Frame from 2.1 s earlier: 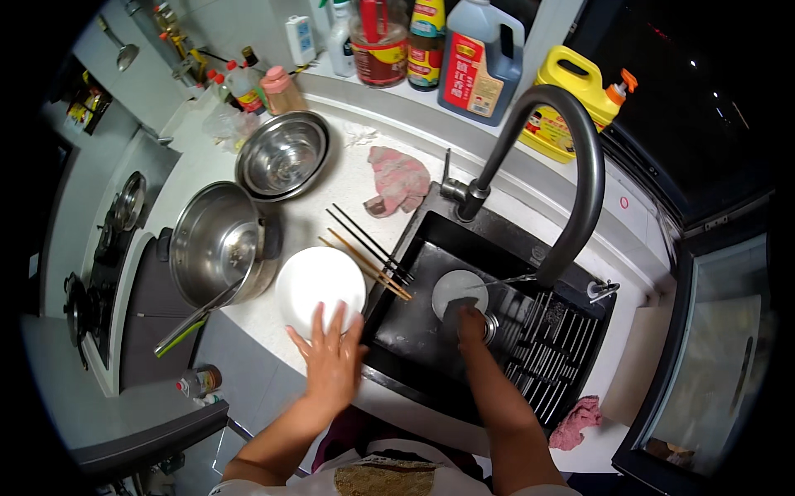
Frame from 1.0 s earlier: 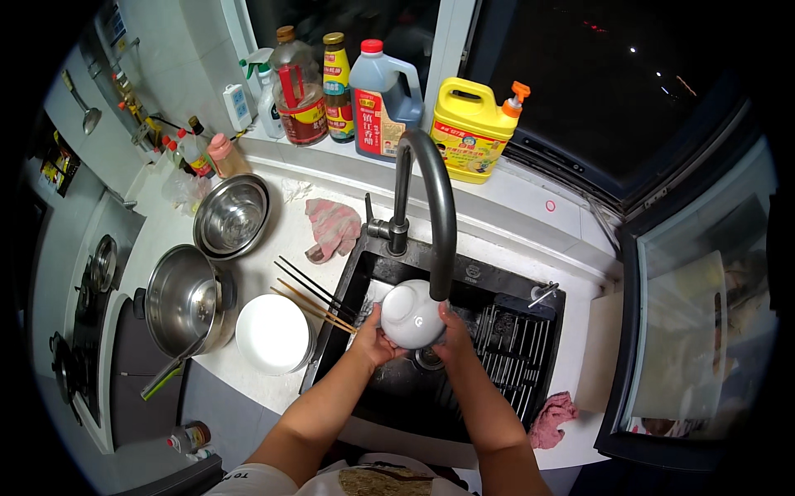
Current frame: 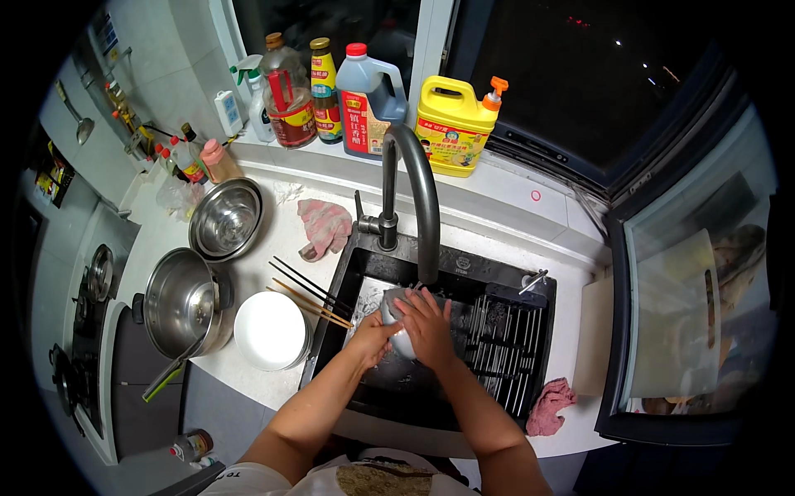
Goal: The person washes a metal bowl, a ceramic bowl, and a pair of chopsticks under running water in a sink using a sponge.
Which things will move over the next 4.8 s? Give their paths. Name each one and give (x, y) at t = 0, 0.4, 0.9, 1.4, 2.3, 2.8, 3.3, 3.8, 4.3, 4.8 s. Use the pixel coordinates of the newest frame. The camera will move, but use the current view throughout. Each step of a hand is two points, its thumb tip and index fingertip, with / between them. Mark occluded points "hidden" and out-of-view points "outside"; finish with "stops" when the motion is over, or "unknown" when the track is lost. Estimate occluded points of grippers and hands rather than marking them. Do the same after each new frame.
white ceramic bowl: (405, 325) (411, 316) (403, 287) (410, 320) (401, 316) (299, 324) (268, 330) stops
gray scouring sponge: (400, 301) (409, 299) (420, 295) (436, 326) (490, 345) stops
bunch of black and wooden chopsticks: (312, 294) (312, 294) (312, 294) (312, 294) (312, 294) (312, 294) (312, 294) (316, 294) (400, 307) (400, 320)
left hand: (400, 323)/(402, 316) (380, 295)/(392, 292) (396, 292)/(378, 292) (387, 322)/(395, 318) (373, 317)/(371, 300) (262, 342)/(255, 318) (237, 333)/(223, 318) (255, 343)/(237, 332) (414, 321)/(422, 325) (408, 310)/(414, 309)
right hand: (405, 319)/(400, 301) (451, 289)/(423, 295) (405, 299)/(405, 295) (432, 344)/(424, 334) (427, 326)/(432, 313) (348, 319)/(348, 298) (295, 306)/(307, 300) (338, 306)/(341, 317) (421, 336)/(417, 345) (489, 351)/(489, 336)

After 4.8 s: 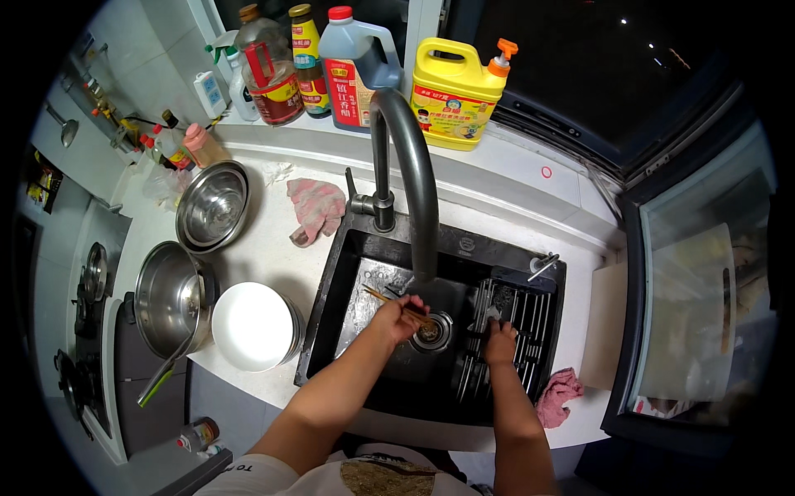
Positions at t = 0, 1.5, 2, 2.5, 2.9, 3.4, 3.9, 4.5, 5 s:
gray scouring sponge: (493, 327) (412, 298) (409, 287) (413, 275) (402, 288) (418, 285) (382, 316) (418, 342) (430, 333)
bunch of black and wooden chopsticks: (399, 306) (392, 322) (391, 324) (388, 320) (388, 321) (394, 327) (384, 300) (394, 272) (387, 254)
left hand: (407, 295)/(413, 295) (392, 343)/(394, 345) (382, 347)/(382, 365) (382, 346)/(381, 366) (383, 345)/(384, 365) (386, 352)/(388, 375) (376, 329)/(383, 350) (393, 250)/(403, 251) (389, 244)/(395, 240)
right hand: (494, 336)/(493, 320) (403, 297)/(415, 290) (409, 281)/(405, 282) (415, 268)/(408, 270) (406, 274)/(397, 276) (417, 275)/(406, 277) (379, 305)/(371, 304) (410, 333)/(404, 331) (426, 321)/(423, 316)

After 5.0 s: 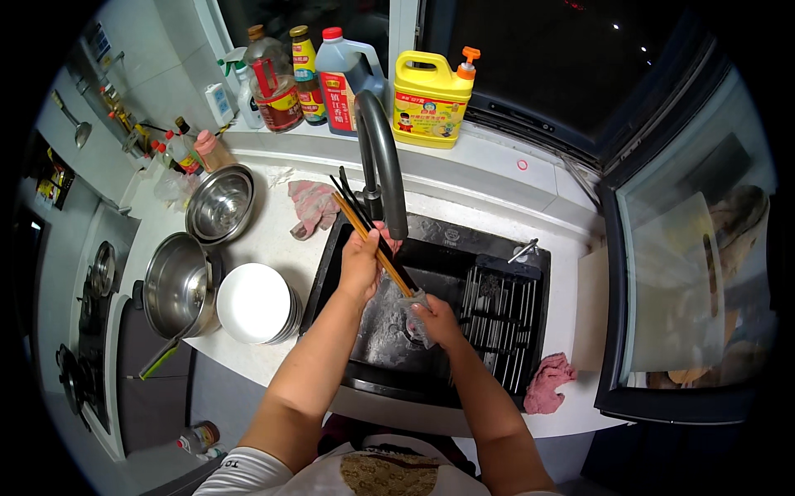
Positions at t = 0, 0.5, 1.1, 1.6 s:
gray scouring sponge: (417, 316) (435, 317) (458, 317) hidden
bunch of black and wooden chopsticks: (375, 239) (395, 266) (403, 295) (425, 282)
metal faucet lever: (344, 181) (344, 181) (350, 181) (321, 183)
left hand: (376, 229)/(382, 226) (398, 282)/(404, 277) (359, 190)/(353, 173) (373, 212)/(370, 187)
right hand: (414, 307)/(412, 303) (387, 276)/(387, 255) (397, 280)/(395, 278) (441, 261)/(431, 258)

